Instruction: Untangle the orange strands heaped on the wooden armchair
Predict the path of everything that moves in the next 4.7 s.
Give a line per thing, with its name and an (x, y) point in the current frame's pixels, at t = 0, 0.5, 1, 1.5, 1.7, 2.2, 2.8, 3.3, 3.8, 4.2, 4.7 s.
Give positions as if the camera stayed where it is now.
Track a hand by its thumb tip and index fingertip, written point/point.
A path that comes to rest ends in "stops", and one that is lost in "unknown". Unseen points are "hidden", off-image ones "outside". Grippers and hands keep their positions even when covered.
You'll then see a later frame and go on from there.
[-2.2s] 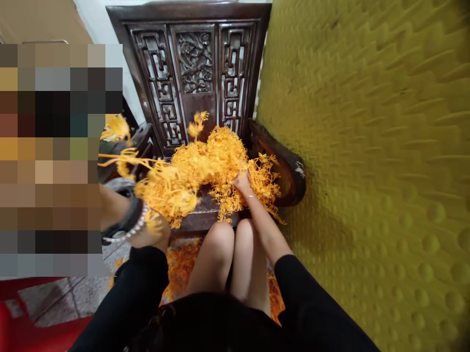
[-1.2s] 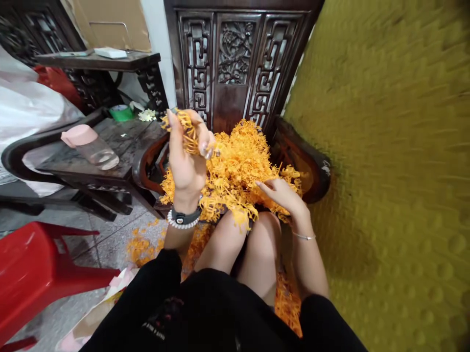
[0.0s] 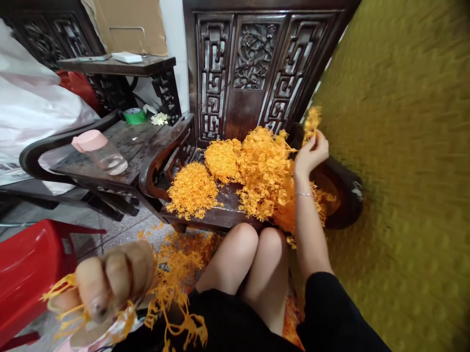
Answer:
orange plastic branching sprig: (128, 303) (172, 271) (166, 280) (152, 278) (153, 285) (142, 279) (156, 262) (168, 248) (219, 225) (217, 227) (206, 224)
left hand: (51, 328)/(95, 310) (93, 247)/(145, 251) (96, 251)/(151, 254) (67, 258)/(130, 256) (72, 260)/(133, 258) (63, 261)/(122, 259) (89, 237)/(138, 244) (128, 222)/(155, 234) (227, 223)/(228, 214) (220, 222)/(223, 217) (211, 216)/(212, 212)
right hand: (304, 141)/(302, 135) (287, 170)/(290, 174) (207, 199)/(217, 193) unknown

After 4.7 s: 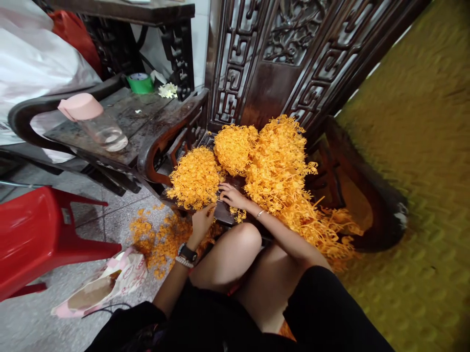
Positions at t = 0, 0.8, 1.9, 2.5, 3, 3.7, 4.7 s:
orange plastic branching sprig: (208, 216) (195, 233) (193, 242) (182, 244) (184, 248) (194, 266) (219, 258)
left hand: (213, 209)/(215, 205) (199, 222)/(201, 220) (198, 224)/(201, 222) (180, 217)/(189, 219) (173, 221)/(186, 223) (174, 228)/(202, 238) (216, 256)/(223, 233)
right hand: (221, 197)/(221, 200) (196, 168)/(197, 172) (204, 180)/(208, 187) (230, 205)/(221, 202) (228, 258)/(226, 236) (226, 249)/(219, 236) (225, 265)/(228, 227)

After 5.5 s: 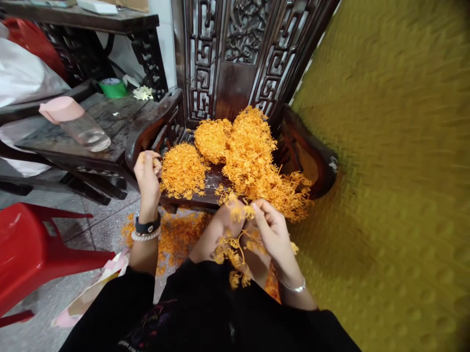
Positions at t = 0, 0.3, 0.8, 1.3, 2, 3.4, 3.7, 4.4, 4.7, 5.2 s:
orange plastic branching sprig: (239, 242) (241, 215) (247, 248) (232, 220) (251, 241) (224, 230) (218, 236) (184, 232) (184, 234) (149, 224)
left hand: (149, 151)/(157, 158) (201, 182)/(203, 188) (161, 155)/(171, 172) (226, 196)/(227, 210) (192, 160)/(186, 154) (220, 190)/(223, 201) (210, 196)/(206, 211) (169, 204)/(165, 227) (171, 202)/(170, 222) (128, 212)/(128, 244)
right hand: (252, 208)/(251, 219) (242, 200)/(240, 206) (244, 224)/(246, 237) (237, 200)/(237, 209) (275, 207)/(268, 224) (230, 205)/(235, 184) (215, 203)/(208, 196) (203, 177)/(188, 181) (170, 205)/(181, 211) (186, 133)/(192, 149)

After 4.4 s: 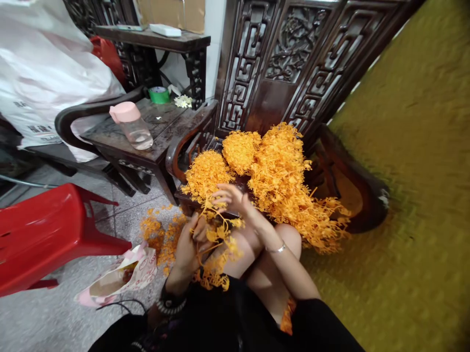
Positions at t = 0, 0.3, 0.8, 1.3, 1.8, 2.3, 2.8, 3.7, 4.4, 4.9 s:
orange plastic branching sprig: (213, 244) (211, 245) (183, 230) (193, 223) (201, 238) (196, 235) (208, 228) (249, 264) (260, 237) (250, 240)
left hand: (202, 213)/(194, 235) (202, 211)/(198, 230) (168, 215)/(161, 245) (181, 202)/(184, 223) (180, 216)/(182, 241) (178, 213)/(189, 233) (207, 206)/(194, 185) (201, 148)/(203, 162) (244, 179)/(251, 166) (259, 161)/(251, 177)
right hand: (241, 193)/(222, 193) (202, 214)/(209, 221) (222, 145)/(223, 160) (194, 211)/(193, 210) (213, 152)/(218, 165) (226, 196)/(192, 204) (209, 204)/(203, 204) (250, 224)/(247, 245) (263, 199)/(261, 209) (248, 202)/(249, 217)

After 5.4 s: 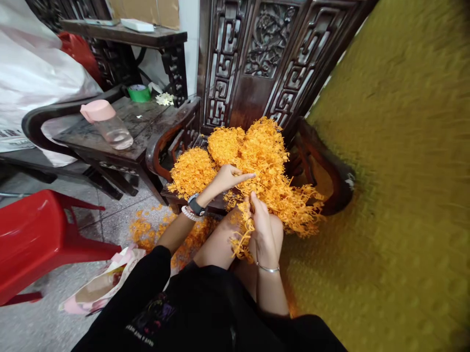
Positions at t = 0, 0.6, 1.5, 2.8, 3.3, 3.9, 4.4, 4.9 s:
orange plastic branching sprig: (243, 228) (244, 238) (238, 235) (243, 243) (227, 254) (233, 241) (233, 218) (222, 225)
left hand: (254, 173)/(235, 183) (208, 127)/(207, 142) (240, 164)/(235, 177) (248, 221)/(248, 210) (213, 187)/(211, 191) (180, 153)/(176, 158) (195, 165)/(188, 160) (241, 213)/(240, 213)
right hand: (246, 194)/(244, 206) (255, 208)/(249, 221) (241, 207)/(238, 219) unknown

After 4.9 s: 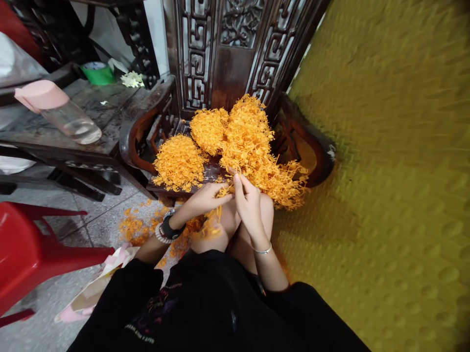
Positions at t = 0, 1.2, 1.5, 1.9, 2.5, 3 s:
orange plastic branching sprig: (217, 210) (300, 215) (250, 214) (240, 226) (250, 218) (250, 214)
left hand: (234, 196)/(232, 196) (88, 183)/(104, 195) (205, 195)/(202, 208) (240, 188)/(236, 189) (226, 197)/(230, 189) (232, 212)/(226, 226)
right hand: (236, 178)/(227, 168) (299, 178)/(299, 203) (254, 176)/(254, 190) (239, 192)/(244, 208) (265, 180)/(270, 201) (279, 170)/(284, 190)

